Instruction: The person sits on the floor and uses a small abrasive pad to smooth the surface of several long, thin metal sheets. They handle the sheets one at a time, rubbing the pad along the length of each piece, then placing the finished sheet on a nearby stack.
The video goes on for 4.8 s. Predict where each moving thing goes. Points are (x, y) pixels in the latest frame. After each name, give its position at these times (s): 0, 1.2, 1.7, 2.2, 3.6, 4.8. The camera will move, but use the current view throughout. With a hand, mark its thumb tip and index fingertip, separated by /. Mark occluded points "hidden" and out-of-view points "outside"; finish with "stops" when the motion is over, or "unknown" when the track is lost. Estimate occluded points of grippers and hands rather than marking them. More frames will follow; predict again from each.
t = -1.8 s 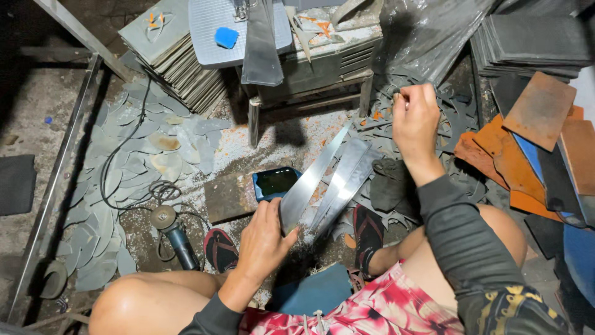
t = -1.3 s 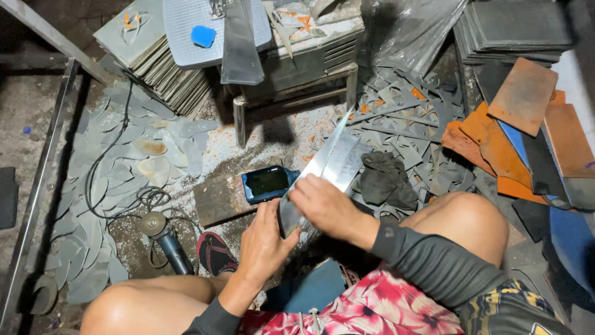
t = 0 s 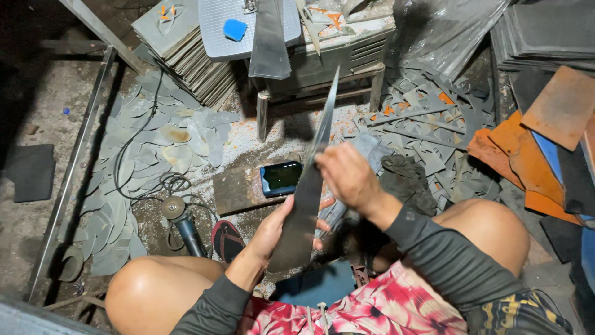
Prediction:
small green abrasive pad: (318, 156) hidden hidden (325, 136) (404, 81) (354, 115)
long tapered metal saw blade: (310, 186) (326, 206) (67, 311) outside hidden outside
left hand: (288, 196)/(320, 196) (313, 227)/(333, 207) outside/(84, 323) outside (337, 181)/(334, 180) outside

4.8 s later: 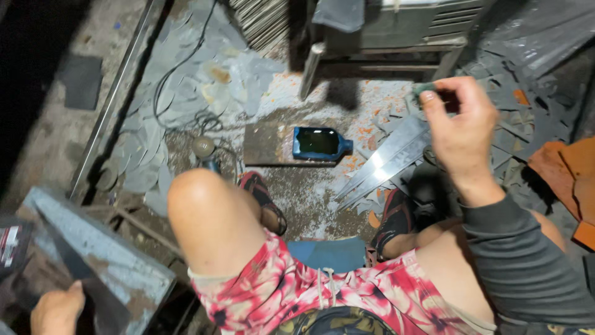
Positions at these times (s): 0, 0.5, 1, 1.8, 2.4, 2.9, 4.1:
small green abrasive pad: (424, 92) (423, 106) (433, 108) outside outside outside outside
long tapered metal saw blade: (79, 268) hidden hidden (415, 127) (490, 111) (468, 130) (423, 124)
right hand: (427, 96)/(436, 90) (423, 108)/(434, 100) (432, 113)/(444, 104) outside outside outside outside

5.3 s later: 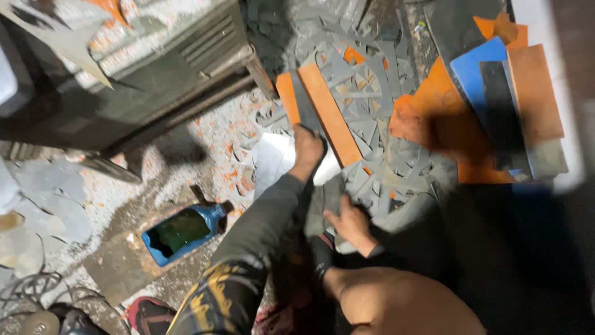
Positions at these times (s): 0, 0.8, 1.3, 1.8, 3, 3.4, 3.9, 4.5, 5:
small green abrasive pad: hidden hidden hidden hidden hidden hidden hidden outside (172, 276)
long tapered metal saw blade: (274, 160) (274, 160) (281, 170) (279, 168) (254, 198) (259, 196) (268, 205) (203, 330) (28, 208)
crumpled grey rag: (327, 205) (323, 222) (318, 221) (317, 219) (318, 232) stops
left hand: (317, 127)/(302, 120) (282, 180)/(266, 173) (290, 203)/(251, 177) (281, 200)/(257, 185) (267, 219)/(241, 215) (263, 224)/(239, 213) (252, 224)/(250, 223) outside outside
right hand: (324, 212)/(343, 193) (340, 250)/(349, 240) (332, 220)/(340, 208) (325, 223)/(330, 211) (342, 162)/(356, 160) (366, 192)/(376, 186) (419, 200)/(419, 193) outside (170, 282)/(151, 269)

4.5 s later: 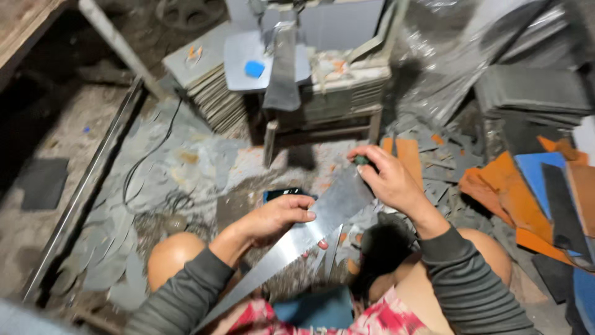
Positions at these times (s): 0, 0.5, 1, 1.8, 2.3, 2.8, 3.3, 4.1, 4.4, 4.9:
small green abrasive pad: (360, 160) (334, 162) (271, 189) (263, 159) (253, 220) (292, 177) (292, 165) (308, 165) (375, 95) (370, 122)
long tapered metal saw blade: (302, 237) (259, 127) (217, 147) (274, 156) (267, 141) (282, 169) (289, 171) (309, 178) (319, 194) (326, 205)
left hand: (313, 212)/(325, 213) (260, 159)/(281, 140) (201, 151)/(229, 133) (254, 170)/(291, 167) (248, 169)/(296, 167) (260, 179)/(297, 175) (267, 186)/(305, 187) (286, 196)/(311, 192) (292, 206)/(321, 206) (302, 214)/(328, 217)
right hand: (365, 166)/(355, 153) (332, 164)/(327, 154) (280, 194)/(275, 177) (273, 173)/(266, 159) (270, 227)/(259, 210) (303, 181)/(295, 171) (301, 174)/(296, 160) (316, 170)/(313, 157) (381, 103)/(384, 96) (376, 134)/(379, 128)

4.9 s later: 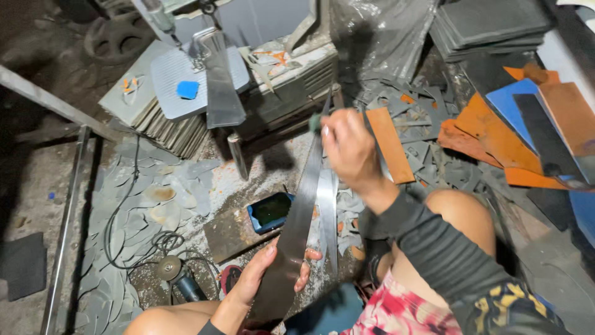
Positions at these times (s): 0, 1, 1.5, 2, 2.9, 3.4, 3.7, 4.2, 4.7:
small green abrasive pad: (316, 123) (269, 226) (248, 235) (226, 226) (233, 299) (231, 227) (237, 227) (283, 164) (328, 103)
long tapered metal saw blade: (297, 223) (150, 218) (162, 225) (168, 225) (150, 226) (148, 240) (165, 237) (195, 260) (256, 286)
left hand: (273, 244)/(304, 234) (220, 215)/(213, 198) (202, 213)/(235, 192) (218, 216)/(249, 195) (183, 220)/(214, 189) (216, 234)/(249, 210) (245, 240)/(265, 215) (260, 265)/(276, 214) (276, 294)/(311, 245)
right hand: (327, 134)/(327, 126) (280, 230)/(276, 221) (262, 234)/(258, 226) (243, 235)/(223, 222) (260, 301)/(234, 290) (249, 231)/(232, 218) (256, 228)/(240, 214) (288, 199)/(276, 189) (341, 106)/(338, 99)

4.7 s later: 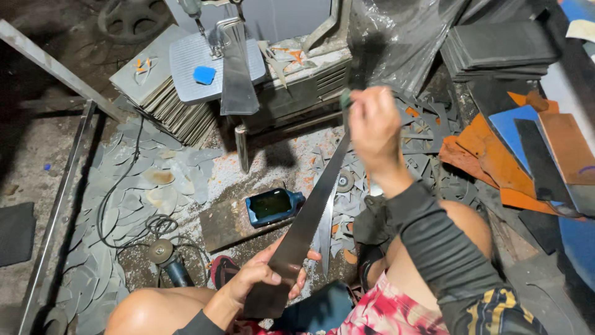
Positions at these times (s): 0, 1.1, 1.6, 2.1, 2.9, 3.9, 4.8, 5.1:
small green abrasive pad: (346, 100) hidden (403, 101) (450, 89) (456, 86) (408, 96) (397, 98) (353, 142)
long tapered metal saw blade: (302, 228) (302, 189) (339, 187) (394, 155) (383, 123) (359, 149) stops
long tapered metal saw blade: (324, 228) (324, 228) (324, 228) (324, 228) (324, 228) (324, 203) (332, 188) (339, 172)
left hand: (275, 277)/(313, 236) (283, 260)/(289, 215) (293, 261)/(307, 225) (377, 191)/(377, 177) (391, 177)/(378, 159) (327, 217)/(313, 216) (327, 197)/(325, 197) (327, 182)/(325, 181)
right hand: (358, 105)/(356, 97) (333, 186)/(323, 181) (410, 105)/(408, 99) (460, 94)/(463, 90) (463, 91)/(465, 87) (423, 107)/(418, 100) (408, 103)/(407, 100) (361, 142)/(358, 133)

